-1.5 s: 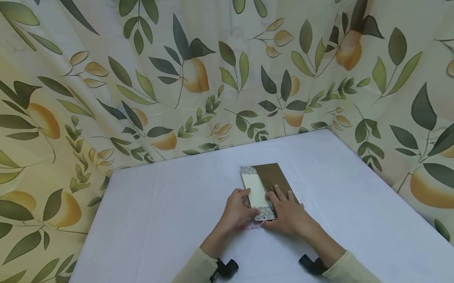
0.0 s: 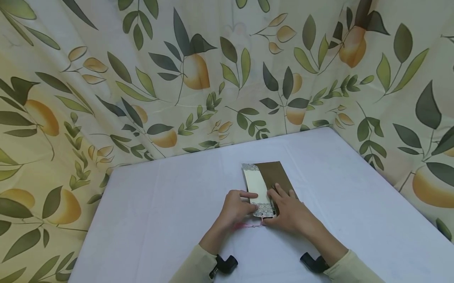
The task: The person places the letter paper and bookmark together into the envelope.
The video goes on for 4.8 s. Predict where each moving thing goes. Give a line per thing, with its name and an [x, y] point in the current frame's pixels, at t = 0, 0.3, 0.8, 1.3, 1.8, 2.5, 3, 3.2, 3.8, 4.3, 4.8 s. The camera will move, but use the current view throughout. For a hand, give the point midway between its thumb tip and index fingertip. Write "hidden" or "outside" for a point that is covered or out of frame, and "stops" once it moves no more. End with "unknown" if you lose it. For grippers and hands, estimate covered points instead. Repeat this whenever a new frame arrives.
left hand: [267, 203] [267, 203] [268, 203] [269, 203] [266, 200] [261, 193] [264, 192] [264, 192] stops

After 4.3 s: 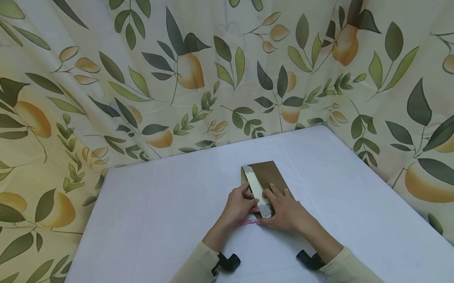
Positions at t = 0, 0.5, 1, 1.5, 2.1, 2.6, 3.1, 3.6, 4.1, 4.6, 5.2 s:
left hand: [262, 191] [263, 193] [262, 192] [270, 192] [266, 189] [268, 188] [269, 188] [270, 190] [271, 190] [268, 191] [251, 187]
right hand: [267, 209] [266, 209] [267, 209] [266, 210] [266, 210] [266, 209] [266, 207] [265, 204] [265, 204] [269, 202] [272, 199]

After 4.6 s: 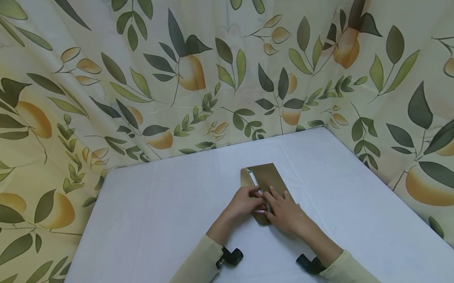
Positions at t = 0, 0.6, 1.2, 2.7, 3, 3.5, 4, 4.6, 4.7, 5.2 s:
gold-brown envelope: [269, 188] [269, 188] [266, 186] [248, 219] [247, 216] [247, 218] [247, 216] stops
left hand: [269, 193] [252, 188] [254, 188] [246, 193] [247, 196] [249, 206] [249, 201] [245, 205] [246, 209] [250, 213]
right hand: [270, 204] [272, 201] [268, 199] [256, 193] [258, 197] [255, 205] stops

